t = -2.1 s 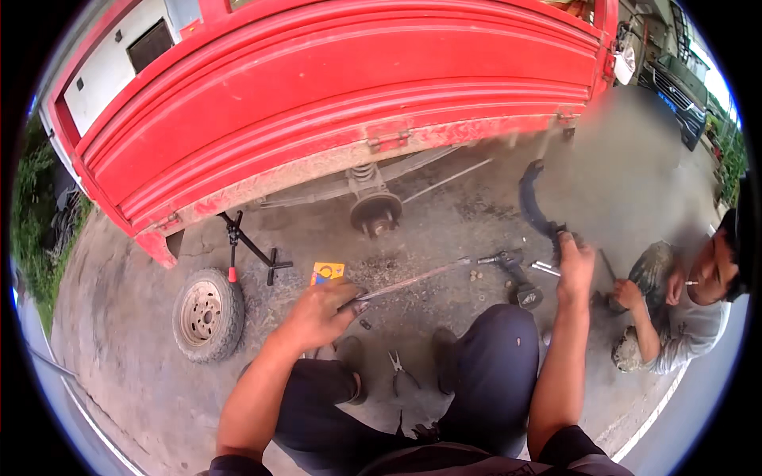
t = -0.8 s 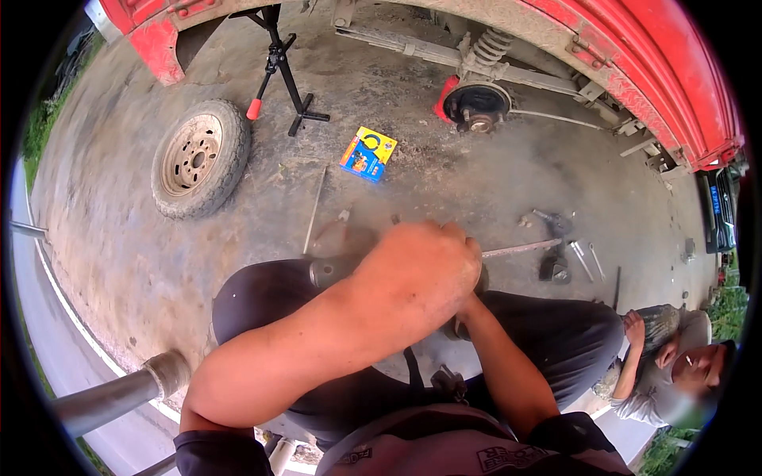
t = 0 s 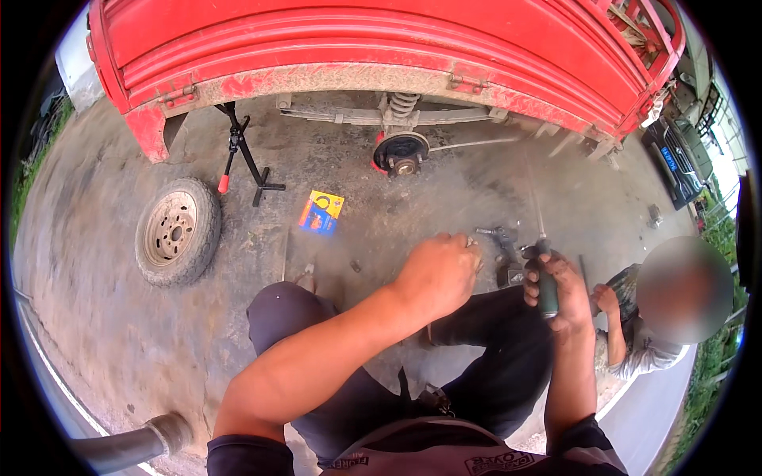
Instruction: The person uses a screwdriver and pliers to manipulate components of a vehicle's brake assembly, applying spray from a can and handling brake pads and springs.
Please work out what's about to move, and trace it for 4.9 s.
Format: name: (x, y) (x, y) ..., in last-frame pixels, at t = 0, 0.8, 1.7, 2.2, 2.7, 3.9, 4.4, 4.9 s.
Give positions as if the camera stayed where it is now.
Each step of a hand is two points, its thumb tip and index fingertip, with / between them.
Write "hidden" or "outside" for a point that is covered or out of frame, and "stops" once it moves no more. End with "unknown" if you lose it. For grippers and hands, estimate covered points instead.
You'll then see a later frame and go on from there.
long screwdriver with green and black handle: (544, 250) (448, 142) (410, 140) (407, 133) (403, 131) (372, 138) (370, 140) (371, 148)
left hand: (470, 270)/(463, 264) (441, 290)/(440, 282) (423, 271)/(419, 263) (421, 274)/(420, 265) (427, 271)/(423, 264) (449, 269)/(449, 261) (437, 270)/(438, 271) (434, 259)/(431, 260)
right hand: (543, 259)/(532, 256) (453, 150)/(456, 136) (418, 148)/(419, 129) (411, 142)/(412, 123) (405, 138)/(407, 119) (376, 143)/(373, 124) (375, 149)/(370, 129) (376, 153)/(369, 137)

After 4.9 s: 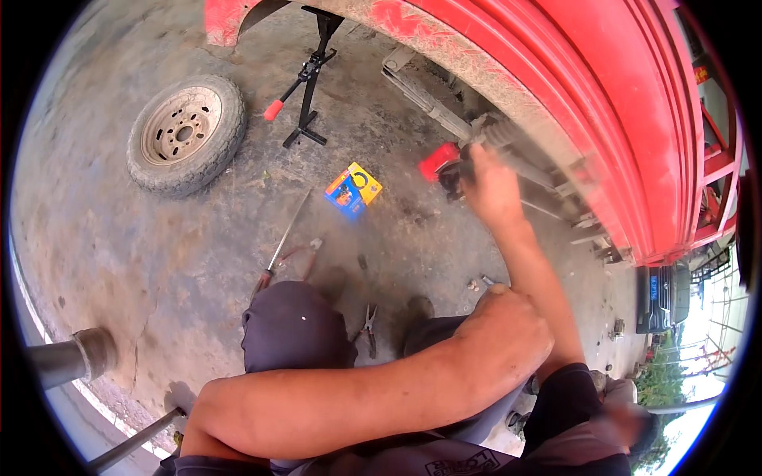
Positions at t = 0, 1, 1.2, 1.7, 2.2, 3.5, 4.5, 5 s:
long screwdriver with green and black handle: (466, 168) (566, 240) (549, 256) (512, 244) (511, 235) (490, 242) (485, 244) (462, 269)
left hand: (516, 341)/(508, 337) (497, 350)/(498, 342) (474, 342)/(476, 336) (429, 287)/(429, 271) (438, 260)/(436, 245) (440, 291)/(442, 275) (439, 278)/(439, 256) (418, 261)/(407, 264)
right hand: (467, 176)/(471, 157) (587, 246)/(592, 245) (565, 267)/(568, 267) (521, 262)/(528, 259) (519, 250)/(525, 248) (503, 255)/(506, 258) (504, 259)/(504, 262) (490, 276)/(483, 274)

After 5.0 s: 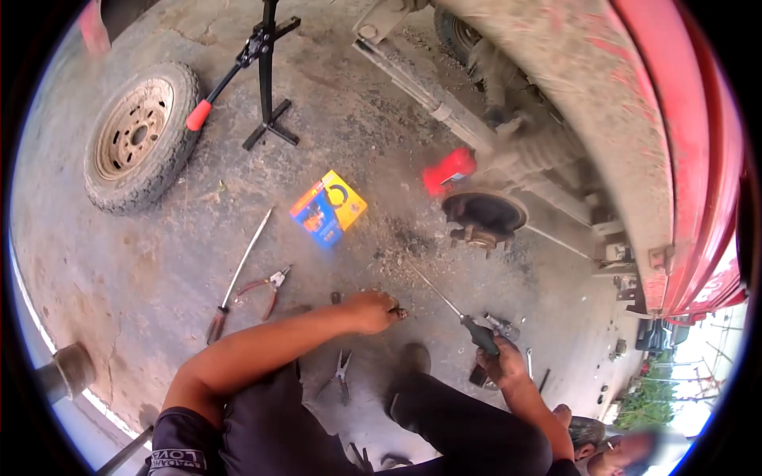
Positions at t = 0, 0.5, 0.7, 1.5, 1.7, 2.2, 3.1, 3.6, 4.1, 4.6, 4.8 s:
long screwdriver with green and black handle: (462, 318) (368, 271) (366, 260) (391, 236) (404, 241) (413, 233) (394, 228) (398, 230) (413, 237) (408, 238) (405, 238)
left hand: (404, 316)/(391, 313) (361, 284)/(361, 283) (353, 271)/(350, 267) (374, 248)/(371, 247) (386, 250)/(384, 247) (396, 241)/(394, 238) (376, 242)/(373, 243) (377, 243)/(375, 243) (391, 247)/(387, 247) (398, 241)/(399, 235) (399, 239)/(400, 232)
right hand: (495, 331)/(487, 326) (425, 393)/(422, 354) (520, 391)/(523, 360) (541, 397)/(540, 372) (534, 399)/(535, 371) (537, 394)/(536, 368) (531, 391)/(534, 363) (530, 394)/(533, 366) (522, 396)/(527, 366) stops

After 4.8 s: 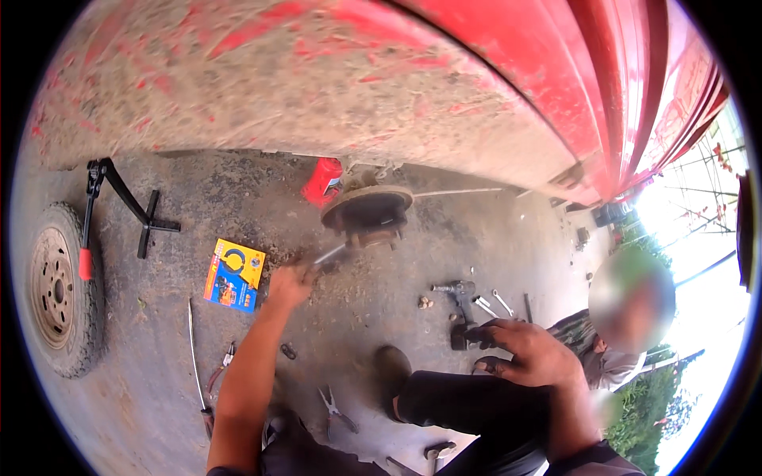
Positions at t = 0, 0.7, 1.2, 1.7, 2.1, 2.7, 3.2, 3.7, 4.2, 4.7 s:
long screwdriver with green and black handle: (314, 264) (311, 259) (327, 272) (328, 295) (408, 304) (398, 308) (384, 284) (389, 266) (435, 244) (455, 228)
left hand: (308, 269)/(307, 261) (319, 264)/(319, 254) (334, 271)/(332, 268) (328, 304)/(324, 308) (413, 320)/(393, 320) (402, 324)/(394, 313) (372, 428)/(365, 409) (353, 436)/(343, 425) (389, 438)/(378, 426) (411, 435)/(404, 416)
right hand: (484, 369)/(476, 336) (500, 359)/(489, 328) (503, 368)/(492, 338) (511, 384)/(499, 352) (467, 368)/(444, 328) (400, 327)/(389, 324) (390, 304)/(392, 292) (389, 284)/(394, 274) (454, 264)/(459, 248) (477, 243)/(478, 242)

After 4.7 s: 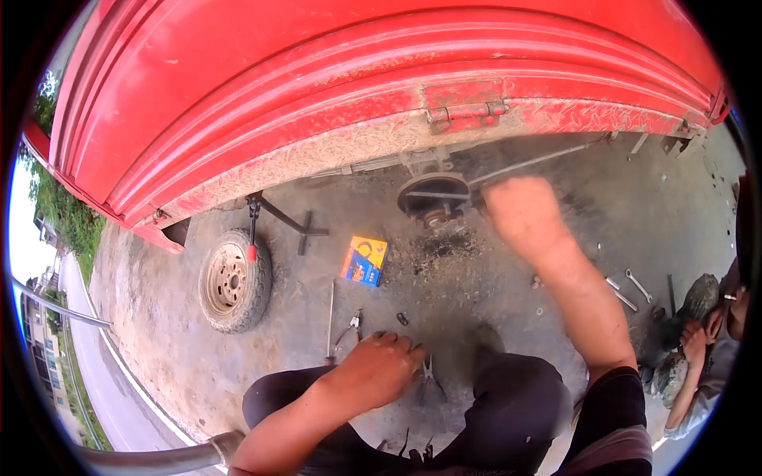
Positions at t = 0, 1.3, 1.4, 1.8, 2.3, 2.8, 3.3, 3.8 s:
long screwdriver with green and black handle: (467, 196) hidden hidden (414, 228) (387, 201) hidden hidden hidden
left hand: (412, 375)/(413, 356) (388, 406)/(391, 395) (389, 409)/(392, 398) (368, 407)/(373, 397) (362, 425)/(368, 414) (366, 424)/(373, 417) (366, 429)/(372, 421) (363, 414)/(366, 408)
right hand: (494, 206)/(502, 206) (400, 217)/(406, 215) (390, 193)/(396, 190) (425, 231)/(429, 221) (388, 195)/(396, 191) (357, 200)/(364, 196) (351, 217)/(356, 213) (378, 283)/(380, 279)

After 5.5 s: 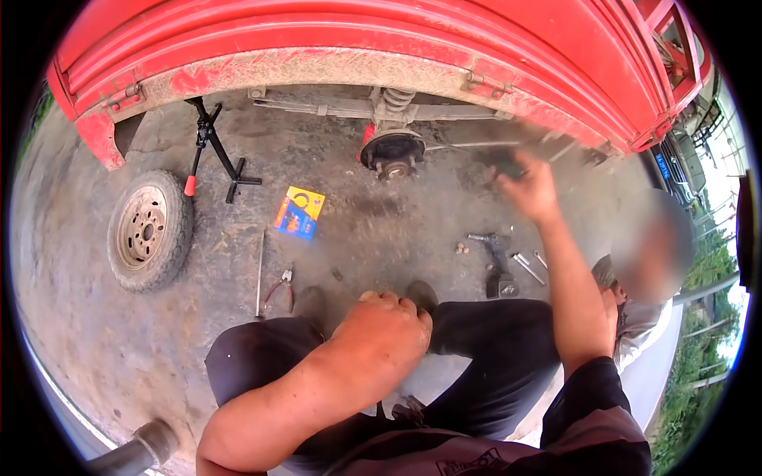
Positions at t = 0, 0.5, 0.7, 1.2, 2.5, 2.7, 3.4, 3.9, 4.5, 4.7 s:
long screwdriver with green and black handle: (498, 163) (463, 163) (467, 172) (452, 162) (461, 157) (471, 160) (478, 188) (480, 188) (478, 206) (461, 197)
left hand: (407, 342)/(405, 330) (399, 342)/(397, 328) (390, 343)/(391, 326) (402, 338)/(400, 330) (410, 341)/(411, 325) (408, 338)/(409, 325) (405, 337)/(408, 326) (411, 336)/(417, 319) (408, 338)/(409, 317) (406, 333)/(408, 316)
right hand: (499, 175)/(500, 158) (487, 183)/(494, 169) (487, 185)/(492, 174) (467, 173)/(477, 166) (480, 171)/(482, 156) (490, 175)/(493, 161) (485, 202)/(493, 195) (488, 206)/(493, 199) (481, 209)/(484, 208) (464, 205)/(468, 200)

